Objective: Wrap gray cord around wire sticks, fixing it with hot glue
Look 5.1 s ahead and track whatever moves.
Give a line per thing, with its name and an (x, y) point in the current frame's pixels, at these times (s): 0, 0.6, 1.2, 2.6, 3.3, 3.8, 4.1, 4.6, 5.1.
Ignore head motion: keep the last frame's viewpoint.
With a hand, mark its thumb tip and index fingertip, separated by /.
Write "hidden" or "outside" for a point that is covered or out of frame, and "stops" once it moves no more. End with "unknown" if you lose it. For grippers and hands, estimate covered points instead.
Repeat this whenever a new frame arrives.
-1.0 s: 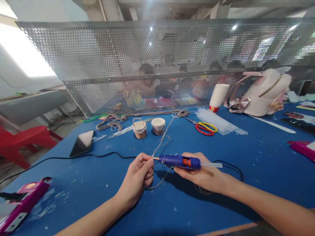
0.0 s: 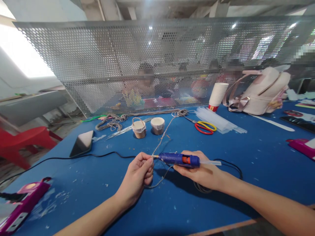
blue hot glue gun: (179, 159) (182, 133) (184, 135) stops
cord-wrapped wire stick: (161, 138) (158, 134) (161, 137) (160, 136) (162, 137) (168, 136) (160, 134) (162, 136) (163, 136)
length of gray cord: (162, 178) (194, 171) (195, 171) (195, 168) stops
right hand: (175, 168)/(182, 170) (180, 139)/(180, 141) (190, 145)/(193, 148) (155, 165)/(157, 163) (154, 164)/(156, 165) (153, 164)/(156, 165) stops

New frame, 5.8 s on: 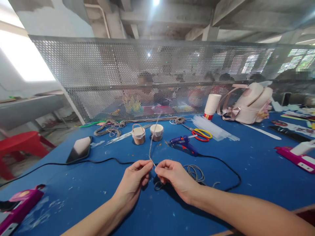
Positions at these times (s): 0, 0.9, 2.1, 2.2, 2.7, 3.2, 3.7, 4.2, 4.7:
blue hot glue gun: (181, 142) (181, 142) (181, 141) (181, 141) (181, 161) (178, 167) (178, 165) (178, 169) (178, 170)
cord-wrapped wire stick: (152, 138) (149, 137) (159, 138) stops
length of gray cord: (194, 172) (194, 173) (195, 175) (196, 176) (173, 185) stops
right hand: (154, 169)/(158, 172) (151, 176)/(156, 177) (183, 148)/(182, 147) (183, 147)/(183, 148) (178, 170)/(183, 172) (177, 173)/(184, 177) (177, 173)/(183, 177) (177, 176)/(182, 178) (178, 177)/(182, 178)

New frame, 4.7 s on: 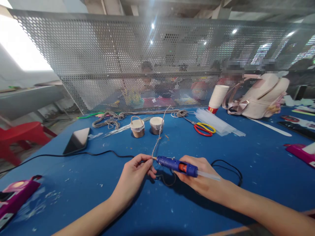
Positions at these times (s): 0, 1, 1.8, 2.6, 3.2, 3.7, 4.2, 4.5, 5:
blue hot glue gun: (177, 166) (178, 163) (185, 137) stops
cord-wrapped wire stick: (160, 132) (159, 131) (158, 133) (158, 131) (153, 135) (155, 134) (155, 133) (153, 132) (150, 130)
length of gray cord: (172, 183) (172, 182) (195, 173) (194, 168) (196, 169) stops
right hand: (177, 173)/(181, 174) (176, 169)/(182, 174) (185, 143)/(185, 140) (148, 161)/(150, 165) (154, 162)/(155, 166) (158, 162)/(158, 166) stops

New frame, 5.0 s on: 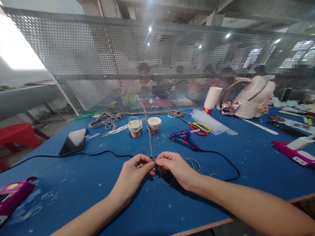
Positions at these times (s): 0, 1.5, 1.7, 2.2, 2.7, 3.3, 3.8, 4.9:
cord-wrapped wire stick: (149, 129) (154, 131) (149, 132) (150, 128) (155, 132) (149, 132) (153, 132) (144, 131)
left hand: (156, 161)/(152, 164) (154, 159)/(154, 163) (155, 159)/(155, 164) (155, 161)/(154, 163) (154, 161)/(154, 162) (152, 158)/(150, 158) (153, 159)/(151, 162) (149, 154)/(146, 155)
right hand: (156, 161)/(157, 165) (154, 163)/(156, 166) (154, 163)/(156, 166) (154, 163)/(156, 167) (155, 163)/(156, 166) (152, 167)/(158, 174) (156, 161)/(155, 160) (185, 137)/(192, 147)

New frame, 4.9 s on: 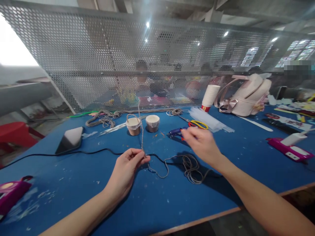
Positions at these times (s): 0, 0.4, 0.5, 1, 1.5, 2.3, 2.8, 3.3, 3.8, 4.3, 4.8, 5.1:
blue hot glue gun: (176, 133) (176, 133) (176, 133) (176, 133) (176, 133) (174, 139) (172, 151) stops
cord-wrapped wire stick: (142, 128) (144, 128) (145, 128) (149, 128) (149, 128) (151, 128) (152, 129) (150, 130) (151, 130) (151, 130) (153, 130) (155, 131)
length of gray cord: (188, 165) (191, 172) (190, 168) (190, 166) (191, 166) (163, 173) (163, 174) stops
right hand: (183, 134)/(190, 144) (174, 151)/(181, 152) (184, 144)/(193, 150) (182, 127)/(183, 136) (183, 143)/(192, 149) (174, 150)/(171, 150) (167, 159)/(171, 162) stops

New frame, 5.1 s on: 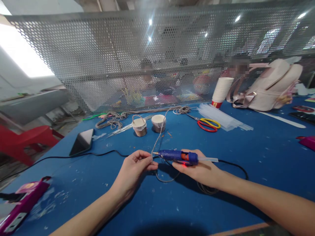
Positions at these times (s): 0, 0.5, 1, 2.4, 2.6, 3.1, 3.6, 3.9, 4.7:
blue hot glue gun: (179, 156) (178, 156) (178, 161) (178, 161) (178, 160) (177, 159) (183, 147) (185, 134) (187, 135)
length of gray cord: (172, 180) (172, 180) (172, 180) (172, 180) (172, 180) (172, 180) (176, 176) (197, 171) (202, 163)
right hand: (173, 164)/(178, 167) (173, 164)/(179, 168) (173, 168)/(180, 170) (173, 167)/(180, 170) (174, 168)/(180, 171) (173, 167)/(180, 169) (178, 155)/(180, 163) (183, 140)/(185, 143) (159, 165)/(160, 165)

